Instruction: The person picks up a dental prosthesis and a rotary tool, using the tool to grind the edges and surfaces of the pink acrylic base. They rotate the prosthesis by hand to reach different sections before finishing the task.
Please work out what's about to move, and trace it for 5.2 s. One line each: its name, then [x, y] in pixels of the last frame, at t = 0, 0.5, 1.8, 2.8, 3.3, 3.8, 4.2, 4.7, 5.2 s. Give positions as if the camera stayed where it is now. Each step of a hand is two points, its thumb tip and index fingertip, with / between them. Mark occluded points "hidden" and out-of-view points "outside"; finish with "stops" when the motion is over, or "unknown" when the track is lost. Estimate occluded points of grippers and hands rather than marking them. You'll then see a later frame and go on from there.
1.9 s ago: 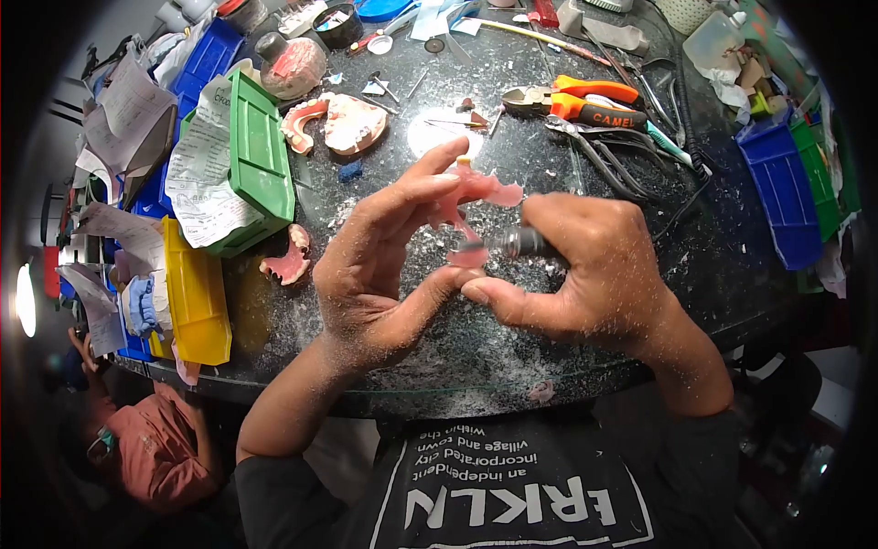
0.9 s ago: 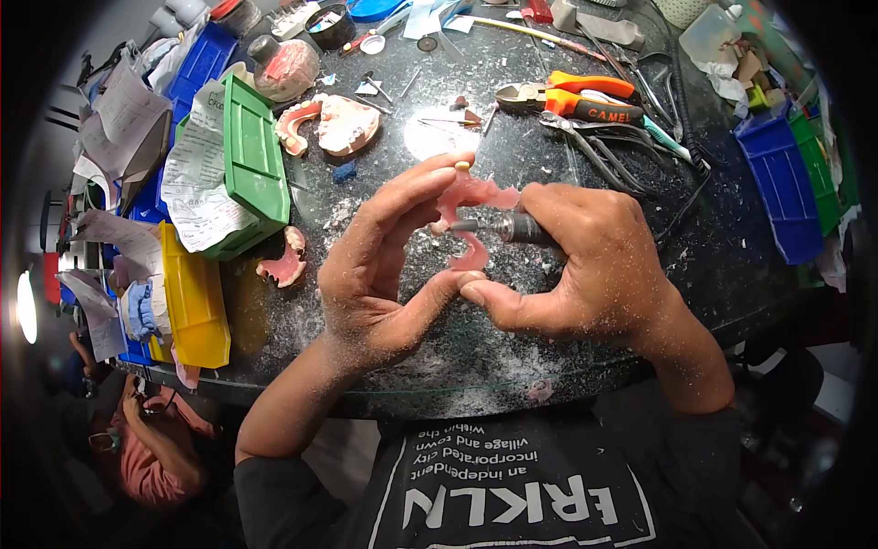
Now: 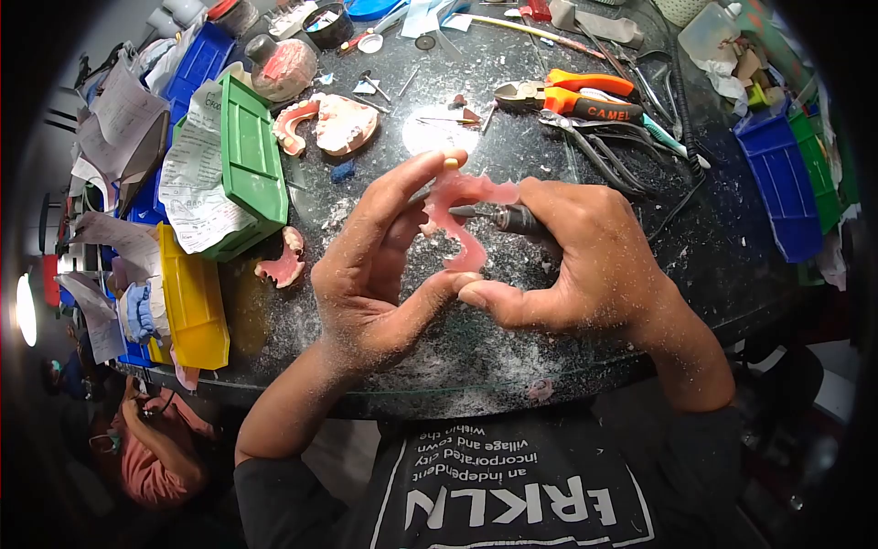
rotary grinding handpiece: [520, 220] [513, 224] [520, 222] [544, 214] [520, 211] [523, 218] [524, 222] [524, 229] [525, 242]
left hand: [471, 281]/[434, 150] [475, 286]/[440, 152] [474, 284]/[451, 156] [475, 272]/[439, 159] [463, 267]/[443, 157] [465, 272]/[453, 160] [466, 270]/[451, 157] [466, 277]/[459, 160] [462, 281]/[457, 162]
right hand: [476, 296]/[524, 230] [472, 307]/[517, 227] [476, 297]/[535, 236] [478, 268]/[531, 224] [468, 293]/[539, 230] [467, 297]/[541, 237] [469, 291]/[544, 245] [469, 310]/[552, 250] [472, 318]/[551, 255]

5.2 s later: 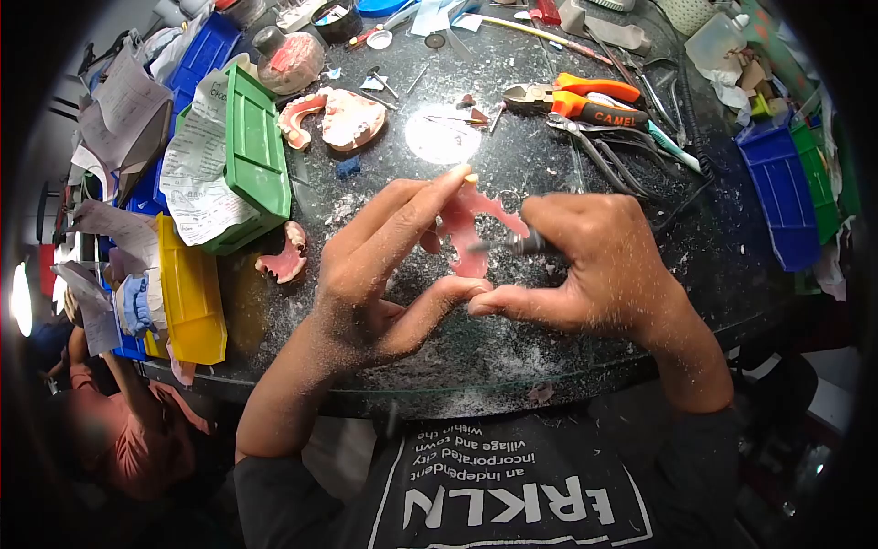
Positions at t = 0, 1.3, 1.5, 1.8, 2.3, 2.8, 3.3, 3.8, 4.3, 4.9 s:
pink acrylic partial denture: [462, 207] [434, 184] [437, 195] [454, 205] stops
rotary grinding handpiece: [532, 243] [518, 203] [511, 216] [513, 234] [517, 229] [524, 221] [526, 220] [524, 224] stops
left hand: [469, 280]/[470, 161] [457, 260]/[412, 154] [464, 269]/[427, 164] [473, 279]/[444, 174] [475, 279]/[450, 174] [472, 276]/[447, 171] [478, 272]/[446, 164] [481, 274]/[448, 160] [481, 281]/[452, 163] [481, 286]/[444, 162]
right hand: [478, 318]/[557, 257] [486, 249]/[521, 202] [465, 297]/[530, 234] [469, 306]/[529, 243] [474, 304]/[531, 240] [475, 302]/[535, 234] [474, 303]/[541, 239] [475, 307]/[547, 240] [473, 312]/[539, 244] [472, 310]/[548, 245]

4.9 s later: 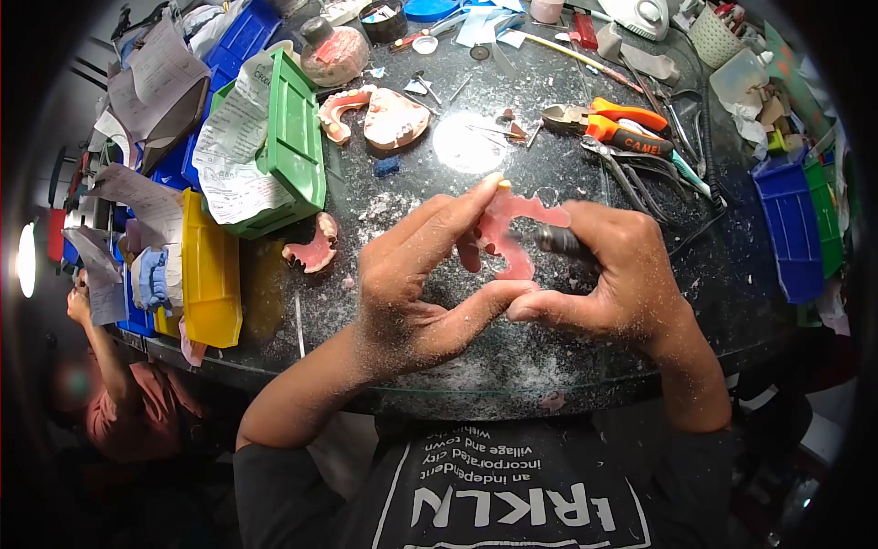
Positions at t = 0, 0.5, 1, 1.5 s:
pink acrylic partial denture: [499, 213] [498, 211] [519, 217] [531, 221]
rotary grinding handpiece: [558, 240] [562, 238] [621, 236] [627, 234]
left hand: [517, 292]/[498, 172] [514, 291]/[496, 171] [533, 306]/[523, 174] [525, 306]/[541, 242]
right hand: [508, 314]/[578, 259] [507, 315]/[574, 263] [565, 231]/[571, 216] [573, 226]/[579, 226]

